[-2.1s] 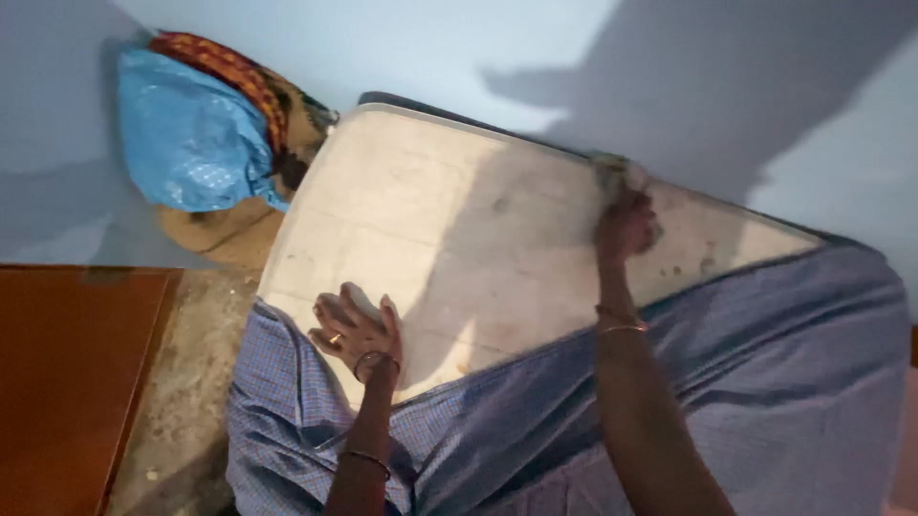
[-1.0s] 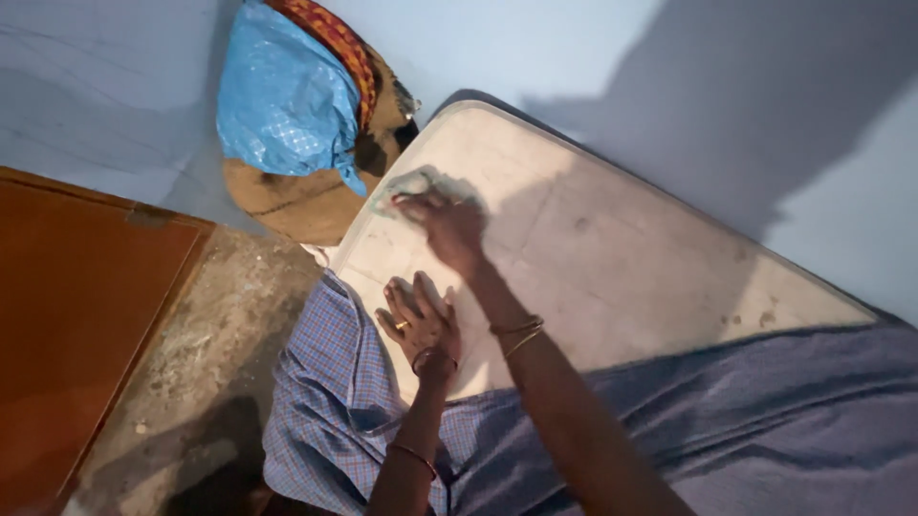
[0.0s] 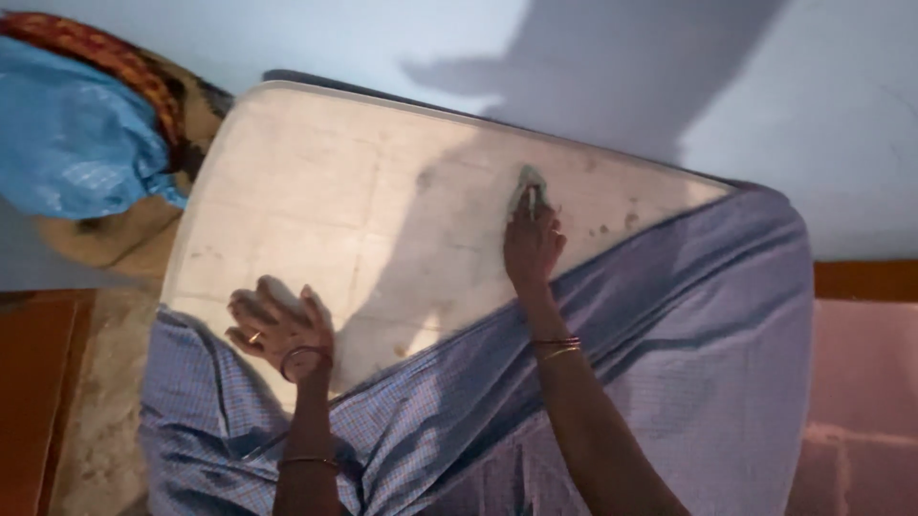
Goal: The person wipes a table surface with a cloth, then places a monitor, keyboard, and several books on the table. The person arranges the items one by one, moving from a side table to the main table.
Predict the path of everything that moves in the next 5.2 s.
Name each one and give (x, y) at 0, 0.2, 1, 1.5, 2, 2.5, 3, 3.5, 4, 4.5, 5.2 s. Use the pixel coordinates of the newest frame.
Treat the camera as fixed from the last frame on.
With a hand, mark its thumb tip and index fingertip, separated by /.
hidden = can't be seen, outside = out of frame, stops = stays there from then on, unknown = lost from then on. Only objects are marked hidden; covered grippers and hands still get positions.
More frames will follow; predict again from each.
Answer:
small pale green wiping rag: (531, 193) (591, 203) (609, 199) (468, 265) (412, 270) (369, 236) (314, 252) (227, 318) (191, 453) (186, 420) (295, 376)
blue checked tablecloth: (552, 394) (552, 394) (552, 394) (552, 394) (552, 394) (530, 412) (505, 430) (484, 460) (457, 474) (460, 477) (481, 451)
left hand: (307, 288)/(258, 280) (308, 289)/(258, 279) (308, 290)/(255, 281) (304, 291)/(253, 281) (309, 290)/(259, 281) (254, 359)/(208, 339) (225, 419)/(176, 407) (225, 437)/(173, 437) (225, 495)/(155, 509) outside (233, 510)/outside
right hand: (511, 221)/(530, 189) (566, 225)/(592, 196) (568, 229)/(597, 196) (472, 303)/(462, 262) (416, 312)/(405, 270) (367, 293)/(360, 248) (302, 307)/(293, 264) (243, 373)/(209, 342) (225, 498)/(169, 492) (207, 468)/(165, 450) (313, 421)/(286, 389)

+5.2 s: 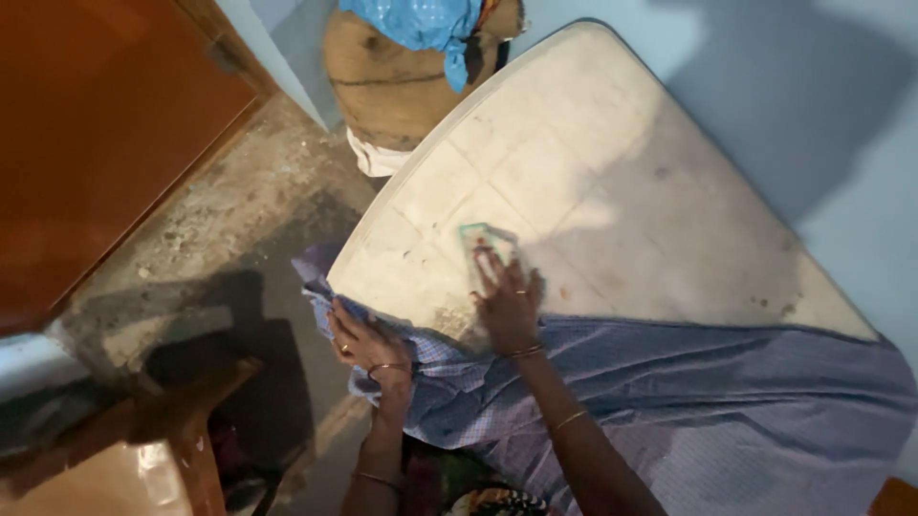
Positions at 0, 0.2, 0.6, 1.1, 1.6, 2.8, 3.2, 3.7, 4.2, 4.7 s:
small pale green wiping rag: (491, 252) (564, 242) (642, 271) (523, 257) (678, 273) (641, 240) (723, 245) (819, 280) (875, 329) (790, 313)
blue checked tablecloth: (631, 409) (648, 411) (669, 415) (692, 421) (717, 430) (747, 433) (789, 444) (801, 434) (805, 438) (778, 448)
left hand: (375, 318)/(334, 302) (374, 314)/(335, 306) (373, 311)/(337, 303) (376, 316)/(338, 307) (376, 319)/(339, 308) (417, 311)/(384, 294) (540, 289)/(505, 263) (554, 284)/(519, 259) stops
right hand: (474, 297)/(480, 257) (538, 281)/(564, 245) (603, 283)/(642, 267) (504, 296)/(512, 260) (641, 282)/(682, 268) (607, 266)/(636, 235) (685, 258)/(722, 239) (778, 278)/(823, 272) (838, 309)/(887, 319) (753, 318)/(775, 309)

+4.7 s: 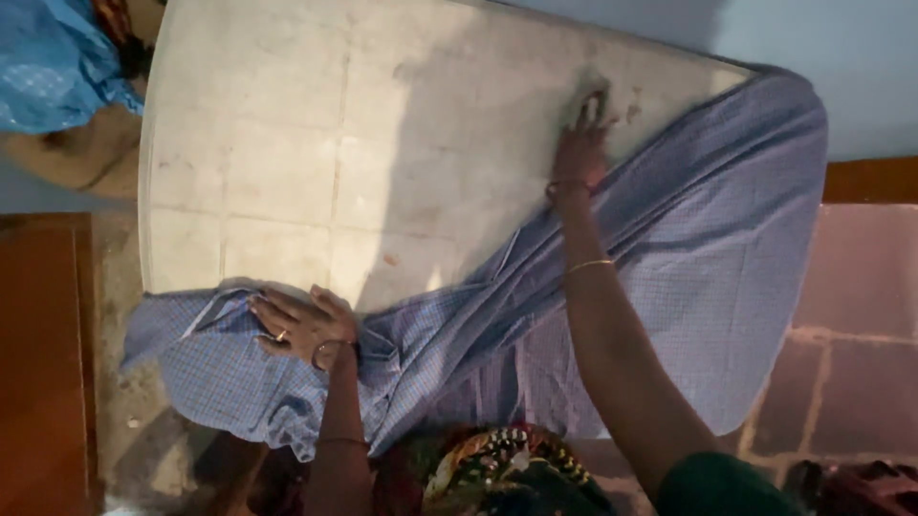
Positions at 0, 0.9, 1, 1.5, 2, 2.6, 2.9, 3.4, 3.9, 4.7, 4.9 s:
small pale green wiping rag: (590, 103) (481, 323) (474, 325) (452, 265) (407, 117) outside outside (327, 35) (349, 59) (545, 110) (544, 109)
blue checked tablecloth: (545, 315) (554, 324) (558, 327) (521, 314) (440, 260) (399, 190) (406, 178) (407, 227) (406, 243) (443, 220) (436, 222)
left hand: (313, 286)/(259, 289) (288, 326)/(273, 310) (275, 334)/(262, 323) (63, 358)/(57, 380) outside outside outside outside outside (356, 80)/(335, 13) (356, 70)/(332, 3)
right hand: (564, 133)/(576, 109) (478, 281)/(460, 244) (468, 282)/(443, 251) (433, 237)/(436, 235) (387, 53)/(401, 57) outside outside outside (376, 7)/outside (559, 110)/(577, 28) (564, 95)/(575, 27)

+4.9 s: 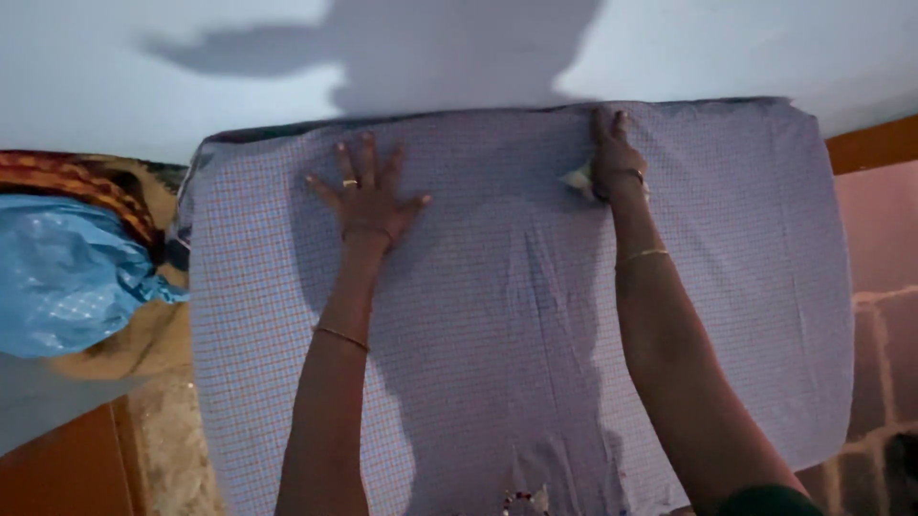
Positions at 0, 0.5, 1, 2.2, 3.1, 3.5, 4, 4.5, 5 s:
small pale green wiping rag: (587, 181) (557, 320) (597, 321) outside outside outside outside outside outside
blue checked tablecloth: (516, 308) (510, 308) (533, 301) (583, 381) (556, 349) stops
left hand: (429, 199)/(397, 147) (446, 281)/(403, 242) (469, 471)/(426, 417) outside outside/(479, 501) (645, 444)/(637, 423) (672, 353)/(669, 352) (691, 337)/(684, 336) outside
right hand: (603, 165)/(602, 106) (584, 291)/(592, 267) (591, 338)/(579, 315) outside/(738, 515) outside outside outside outside outside

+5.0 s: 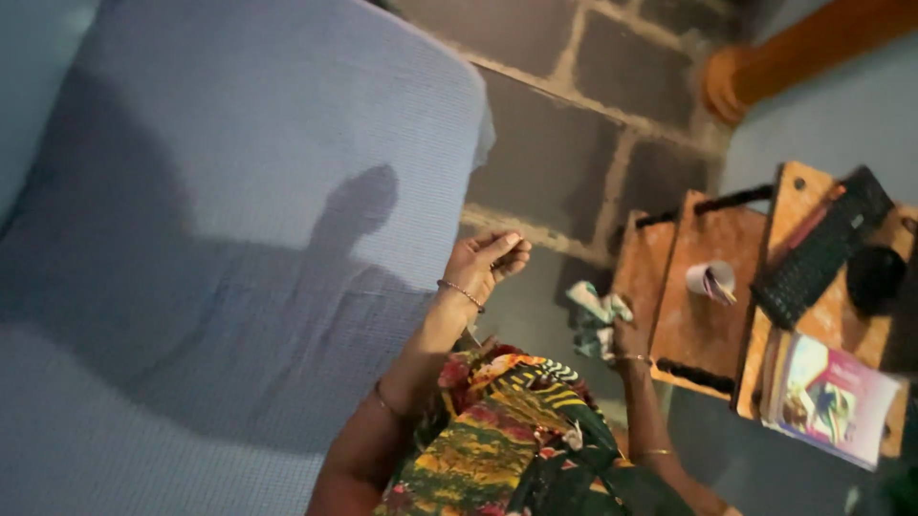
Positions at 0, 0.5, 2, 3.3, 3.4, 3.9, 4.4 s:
small pale green wiping rag: (597, 318) (635, 385) (854, 408) outside outside outside outside
left hand: (509, 238)/(516, 237) (582, 340)/(593, 335) (756, 308)/(778, 304) (754, 323)/(760, 320) (747, 319)/(759, 316) (748, 324)/(766, 311) (747, 334)/(761, 319)
right hand: (608, 310)/(613, 291) (624, 363)/(629, 342) (766, 413)/(779, 395) outside outside outside outside

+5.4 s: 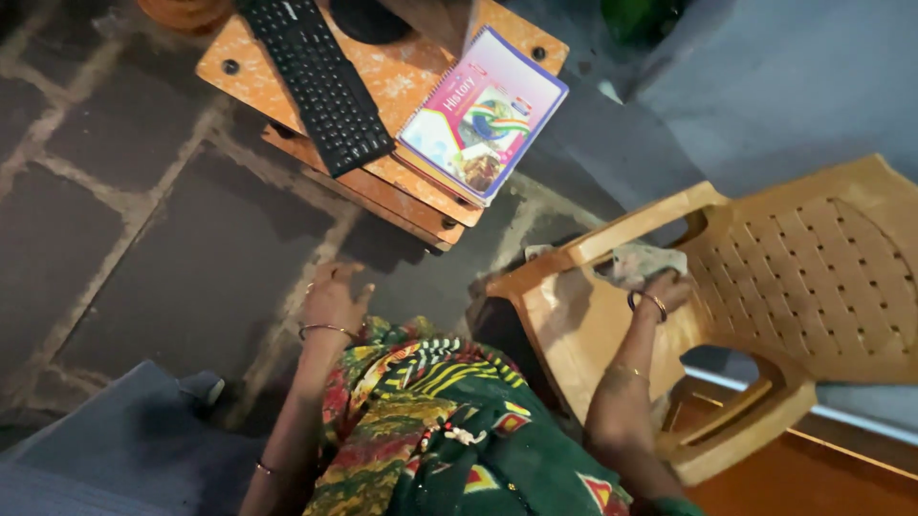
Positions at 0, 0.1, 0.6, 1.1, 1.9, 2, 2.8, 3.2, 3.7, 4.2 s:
small pale green wiping rag: (645, 265) (638, 250) (612, 231) (609, 256) (594, 277) stops
black flat-screen monitor: (409, 20) (409, 20) (409, 20) (409, 20) (409, 20) (409, 20) (409, 20) outside outside outside
left hand: (370, 290)/(358, 269) (365, 291)/(351, 271) (369, 290)/(356, 268) (364, 302)/(351, 279) (242, 301)/(227, 281) (234, 298)/(219, 279) (103, 20)/(159, 43) outside outside outside
right hand: (678, 259)/(677, 265) (674, 245)/(676, 247) (585, 226)/(619, 199) (589, 259)/(604, 236) (573, 227)/(580, 218) (559, 208)/(560, 196) (544, 111)/(536, 83) outside outside (430, 31)/(446, 8)

